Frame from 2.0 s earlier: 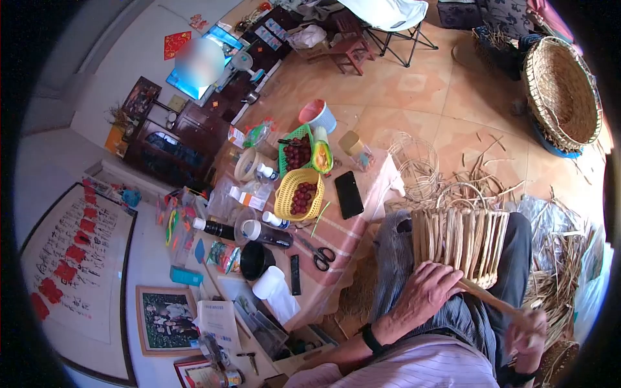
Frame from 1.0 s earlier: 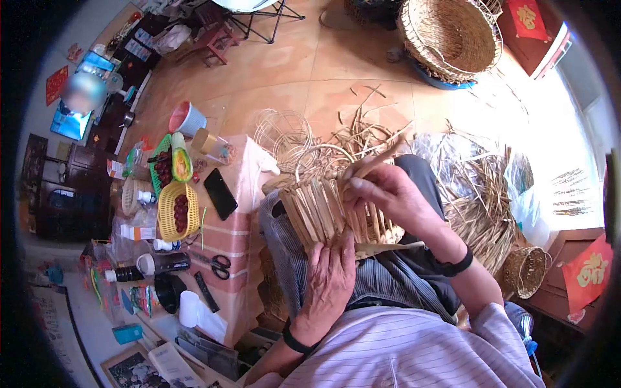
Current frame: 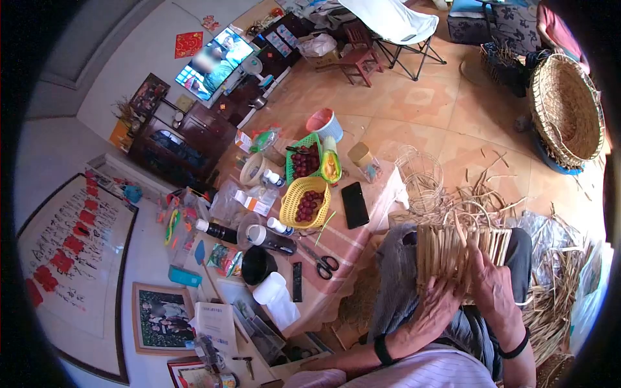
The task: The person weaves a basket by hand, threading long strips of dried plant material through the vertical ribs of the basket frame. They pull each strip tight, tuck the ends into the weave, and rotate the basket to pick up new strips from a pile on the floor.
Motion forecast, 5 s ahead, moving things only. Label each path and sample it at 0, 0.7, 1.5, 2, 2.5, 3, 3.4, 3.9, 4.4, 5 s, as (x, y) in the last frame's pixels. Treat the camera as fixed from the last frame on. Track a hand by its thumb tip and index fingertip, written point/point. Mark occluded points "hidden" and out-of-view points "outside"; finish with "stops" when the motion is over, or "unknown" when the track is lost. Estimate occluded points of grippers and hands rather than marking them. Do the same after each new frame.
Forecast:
long dried straw strip: (463, 238) (451, 241) (474, 270) (472, 293) (477, 293) (481, 304) (482, 297) (490, 307) stops
long dried straw strip: (476, 328) (476, 328) (476, 328) (476, 328) (476, 328) (476, 328) (476, 328) (477, 326) (509, 305) (526, 217)
left hand: (454, 300)/(462, 285) (457, 303)/(461, 289) (456, 302)/(462, 282) (450, 307)/(455, 297) (453, 301)/(456, 289) (448, 303)/(449, 292) (451, 302)/(455, 289) (456, 309)/(466, 287) (462, 300)/(464, 288) (458, 310)/(470, 275)
right hand: (476, 273)/(474, 241) (463, 296)/(467, 257) (491, 279)/(498, 270) (469, 309)/(475, 299) (471, 305)/(480, 305) (505, 296)/(493, 304) (506, 275)/(497, 288) (490, 333)/(477, 341) (514, 299)/(515, 293) (500, 230)/(490, 232)

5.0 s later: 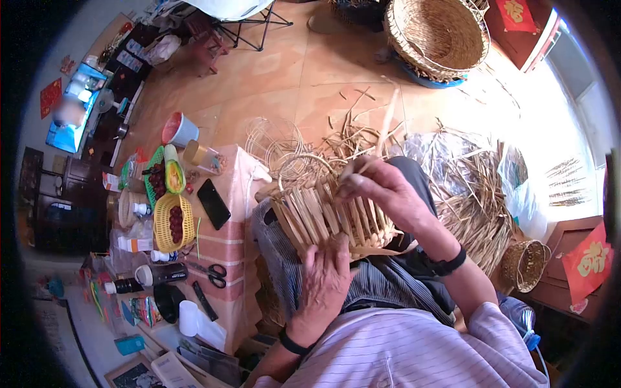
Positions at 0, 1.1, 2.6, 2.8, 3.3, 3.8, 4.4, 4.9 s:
long dried straw strip: (388, 252) (388, 252) (388, 252) (388, 252) (388, 252) (388, 252) (406, 265) (354, 191)
long dried straw strip: (376, 150) (296, 219) (364, 228) (385, 249) (418, 225) (401, 258) (382, 255) (382, 255)
left hand: (356, 270)/(345, 234) (351, 259)/(346, 244) (349, 262)/(349, 248) (347, 258)/(347, 244) (348, 261)/(347, 250) (328, 260)/(334, 243) (354, 258)/(356, 245) (356, 258)/(348, 228)
right hand: (353, 176)/(343, 181) (343, 226)/(332, 207) (392, 244)/(401, 231) (408, 267)/(415, 252) (428, 212)/(421, 224) (428, 245)/(426, 256) (399, 274)/(404, 255) (352, 198)/(352, 195)

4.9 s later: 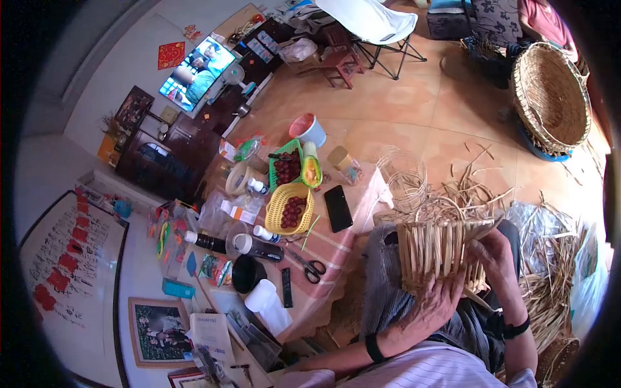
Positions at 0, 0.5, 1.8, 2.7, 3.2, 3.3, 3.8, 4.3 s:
partly woven straw basket: (443, 254) (443, 256) (447, 253) (447, 256) (446, 257) (448, 257) (451, 248) (462, 245)
long dried straw strip: (475, 238) (463, 241) (463, 268) (465, 295) (472, 293) (477, 292) (472, 285) (472, 290)
left hand: (453, 295)/(459, 267) (451, 295)/(454, 281) (455, 295)/(457, 283) (446, 306)/(451, 294) (441, 305)/(449, 291) (445, 302)/(451, 291) (436, 296)/(442, 280) (431, 283)/(442, 266)
right hand: (472, 243)/(472, 241) (467, 253)/(472, 244) (480, 272)/(482, 271) (469, 308)/(475, 303) (481, 291)/(488, 294) (496, 279)/(498, 284) (492, 283)/(486, 287) (482, 313)/(481, 306)

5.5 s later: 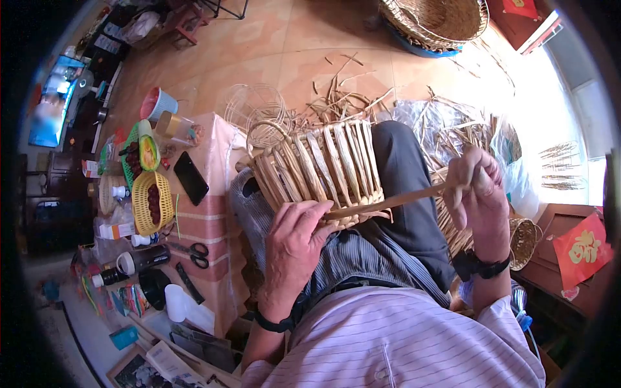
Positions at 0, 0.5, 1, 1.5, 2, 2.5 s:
long dried straw strip: (378, 214) (364, 214) (373, 213) hidden hidden hidden
long dried straw strip: (403, 199) (385, 167) (349, 136) (339, 137) (318, 171) (322, 164)
left hand: (331, 227)/(329, 202) (330, 218)/(327, 204) (341, 235)/(327, 195) (333, 235)/(332, 212) stops
right hand: (480, 172)/(466, 179) (377, 226)/(379, 205) (337, 149)/(333, 155) (329, 183)/(329, 172) (331, 183)/(329, 177) (332, 181)/(325, 166)

